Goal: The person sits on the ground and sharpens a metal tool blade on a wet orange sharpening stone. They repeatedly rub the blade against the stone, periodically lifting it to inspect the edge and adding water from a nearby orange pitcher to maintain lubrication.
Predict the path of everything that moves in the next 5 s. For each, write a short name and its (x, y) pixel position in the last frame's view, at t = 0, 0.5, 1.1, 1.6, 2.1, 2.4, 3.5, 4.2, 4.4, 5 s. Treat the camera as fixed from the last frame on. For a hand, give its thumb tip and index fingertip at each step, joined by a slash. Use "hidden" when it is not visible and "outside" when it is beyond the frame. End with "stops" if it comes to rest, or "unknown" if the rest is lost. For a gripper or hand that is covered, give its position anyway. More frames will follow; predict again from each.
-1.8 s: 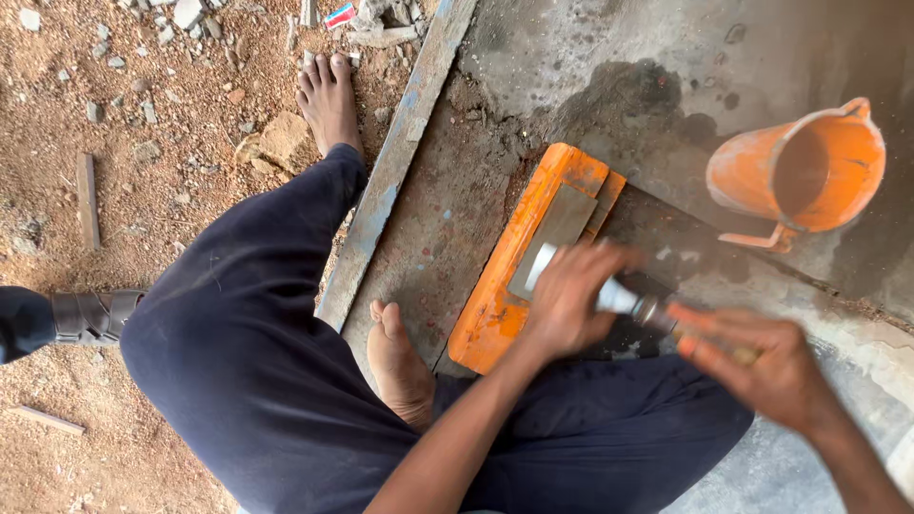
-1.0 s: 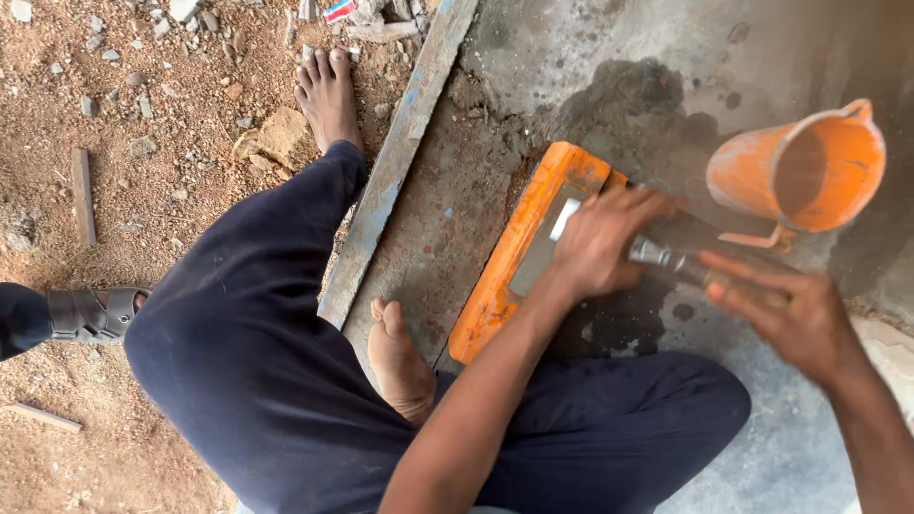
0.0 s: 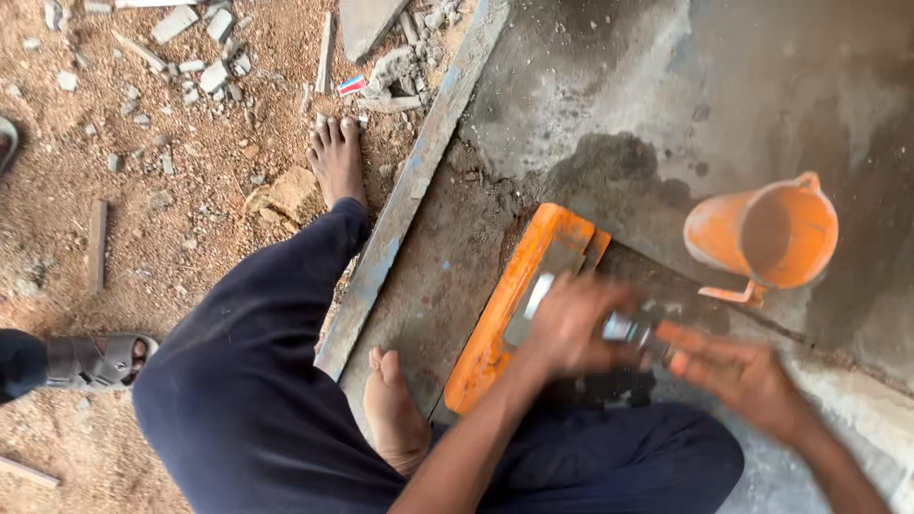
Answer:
wide steel chisel with wooden handle: (633, 333) (631, 339) (649, 311) (644, 338) (651, 351) (680, 293) (672, 294) (625, 318) (615, 313) (604, 311)
left hand: (641, 358)/(641, 285) (638, 371)/(635, 298) (671, 338)/(652, 264) (667, 348)/(650, 301) (674, 361)/(659, 318) (702, 292)/(684, 258) (712, 310)/(690, 272) (666, 315)/(681, 239) (664, 322)/(675, 237) (639, 303)/(632, 218)
right hand: (675, 363)/(664, 327) (670, 374)/(658, 339) (688, 348)/(677, 308) (687, 380)/(677, 341) (697, 386)/(683, 346) (723, 351)/(714, 314) (700, 333)/(692, 298) (637, 350)/(656, 319) (598, 342)/(608, 329) (584, 337)/(567, 319)

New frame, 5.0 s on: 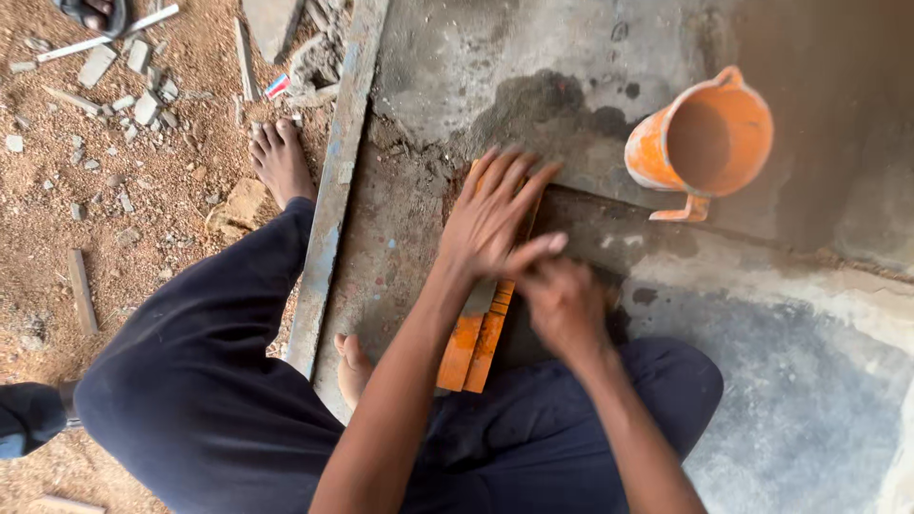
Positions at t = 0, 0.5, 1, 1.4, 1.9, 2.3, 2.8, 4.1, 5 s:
wide steel chisel with wooden handle: (543, 263) (535, 216) (569, 249) (583, 272) (555, 306) (576, 245) (588, 249) (568, 259) (766, 201)
left hand: (567, 249)/(550, 162) (555, 192)/(532, 109) (619, 241)/(617, 156) (577, 263)/(588, 225) (556, 310)/(574, 245) (576, 278)/(581, 209) (583, 273)/(593, 203) (599, 256)/(597, 157) (561, 252)/(566, 205)
right hand: (534, 293)/(513, 278) (526, 246)/(515, 233) (573, 276)/(570, 250) (594, 300)/(608, 264) (575, 330)/(558, 288) (601, 293)/(589, 250) (606, 291)/(593, 247) (547, 281)/(553, 270) (759, 219)/(750, 186)

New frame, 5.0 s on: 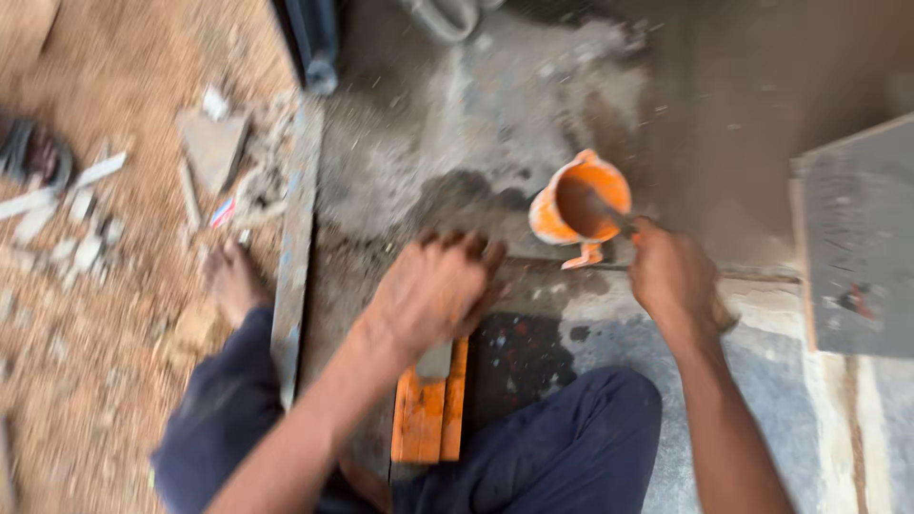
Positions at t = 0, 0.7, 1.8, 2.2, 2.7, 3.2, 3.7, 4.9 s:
wide steel chisel with wooden handle: (638, 233) (630, 240) (506, 357) (507, 357) (503, 359) (501, 360) (495, 361) (529, 357)
left hand: (501, 293)/(496, 257) (466, 274)/(449, 250) (488, 303)/(528, 279) (493, 297)/(510, 274) (487, 296)/(503, 277) (487, 300)/(510, 245) (491, 298)/(520, 252) (502, 288)/(506, 259)
right hand: (638, 246)/(625, 225) (631, 252)/(625, 246) (513, 359)/(501, 353) (516, 359)/(503, 346) (513, 360)/(501, 341) (510, 361)/(497, 348) (503, 363)/(490, 359) (532, 358)/(520, 350)

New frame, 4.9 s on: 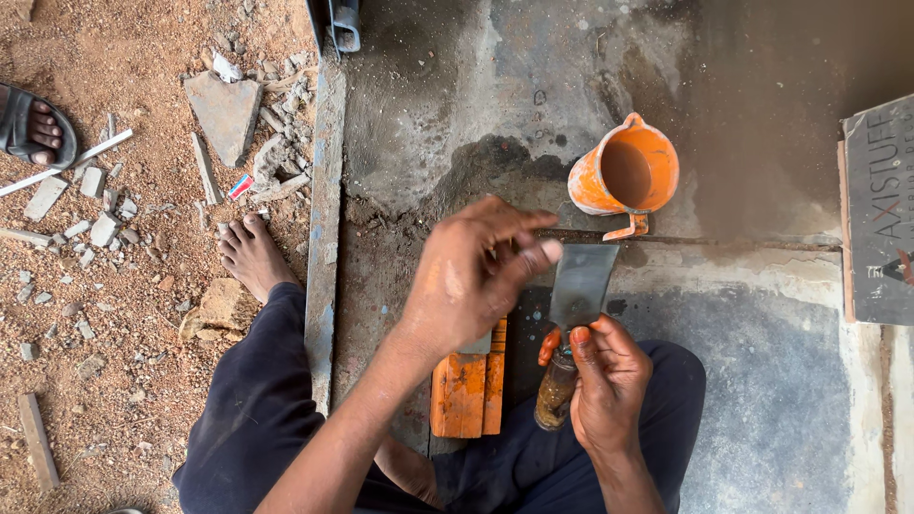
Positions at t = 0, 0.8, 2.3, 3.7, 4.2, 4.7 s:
wide steel chisel with wooden handle: (571, 330) (549, 338) (543, 318) (575, 267) (583, 276) (579, 253)
left hand: (550, 255)/(553, 225) (534, 270)/(577, 247) (499, 265)/(507, 230) (566, 290)/(565, 238) (565, 291)/(571, 238) (561, 275)/(569, 229)
right hand: (576, 331)/(561, 323) (555, 337)/(542, 326) (521, 311)/(529, 289) (618, 291)/(592, 261) (624, 303)/(599, 272) (624, 269)/(598, 241)

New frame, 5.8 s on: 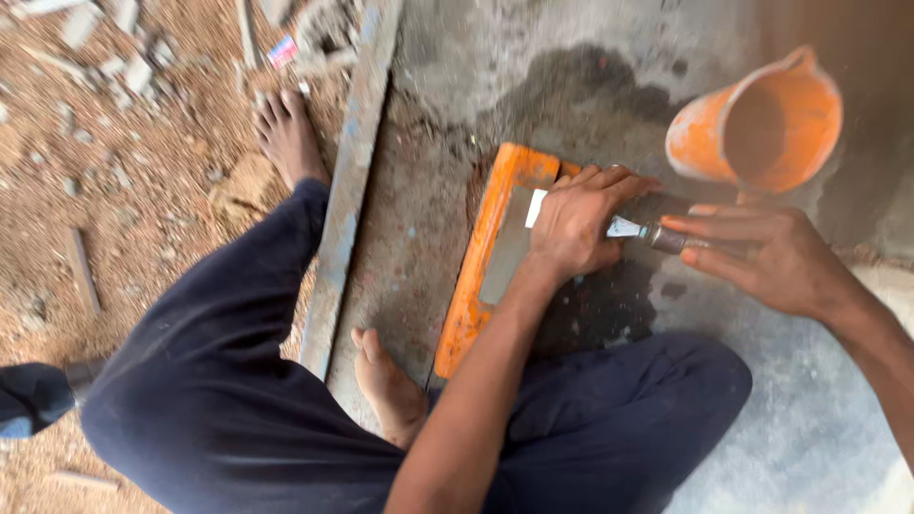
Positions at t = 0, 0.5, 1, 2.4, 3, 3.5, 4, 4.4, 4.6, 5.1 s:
wide steel chisel with wooden handle: (640, 231) (626, 269) (611, 276) (607, 257) (602, 310) (626, 258) (637, 252) (643, 226) (615, 275) (621, 238)
left hand: (609, 248)/(645, 197) (602, 282)/(639, 225) (582, 288)/(613, 235) (588, 275)/(608, 225) (586, 319)/(610, 275) (603, 282)/(627, 235) (605, 281)/(639, 227) (609, 247)/(641, 204) (583, 289)/(617, 249) (588, 260)/(622, 210)
right hand: (684, 271)/(667, 232) (665, 309)/(648, 267) (649, 315)/(633, 275) (646, 298)/(628, 257) (642, 339)/(622, 301) (670, 296)/(649, 259) (679, 293)/(662, 261) (682, 263)/(670, 230) (652, 307)/(631, 267) (656, 275)/(640, 244)

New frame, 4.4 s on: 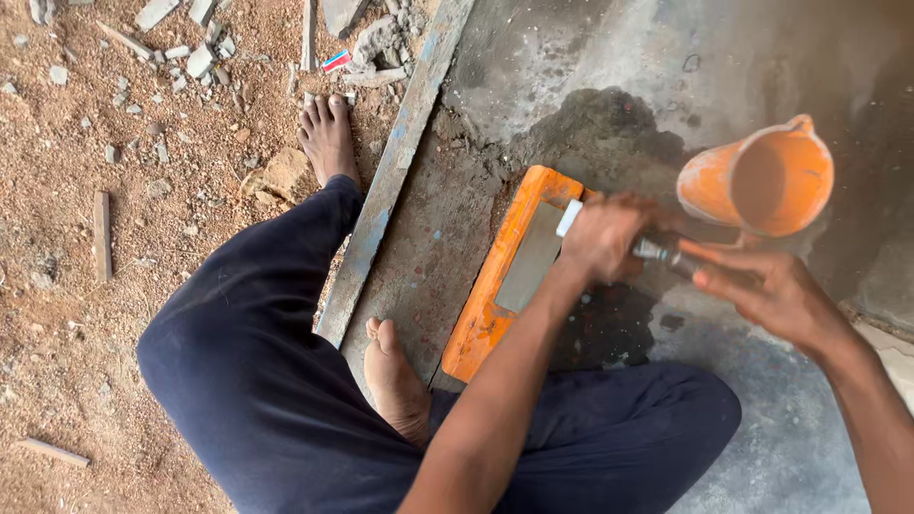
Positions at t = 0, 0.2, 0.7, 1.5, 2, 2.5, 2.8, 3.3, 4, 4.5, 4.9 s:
wide steel chisel with wooden handle: (661, 253) (633, 294) (641, 260) (615, 287) (613, 281) (600, 252) (576, 309) (609, 296) (604, 311) (840, 232) (814, 193)
left hand: (627, 270)/(661, 232) (601, 305)/(638, 269) (609, 277)/(647, 233) (685, 399)/(729, 359) (659, 271)/(657, 173) (631, 209)/(614, 120) (605, 275)/(587, 184) (649, 279)/(631, 177) (646, 299)/(637, 201) (725, 134)/(713, 74) (656, 102)/(648, 93)
right hand: (695, 290)/(685, 259) (667, 326)/(649, 288) (672, 297)/(658, 268) (639, 317)/(650, 279) (615, 306)/(627, 275) (580, 268)/(563, 250) (565, 316)/(536, 297) (599, 311)/(580, 294) (593, 326)/(575, 308) (813, 244)/(841, 216) (809, 195)/(804, 183)

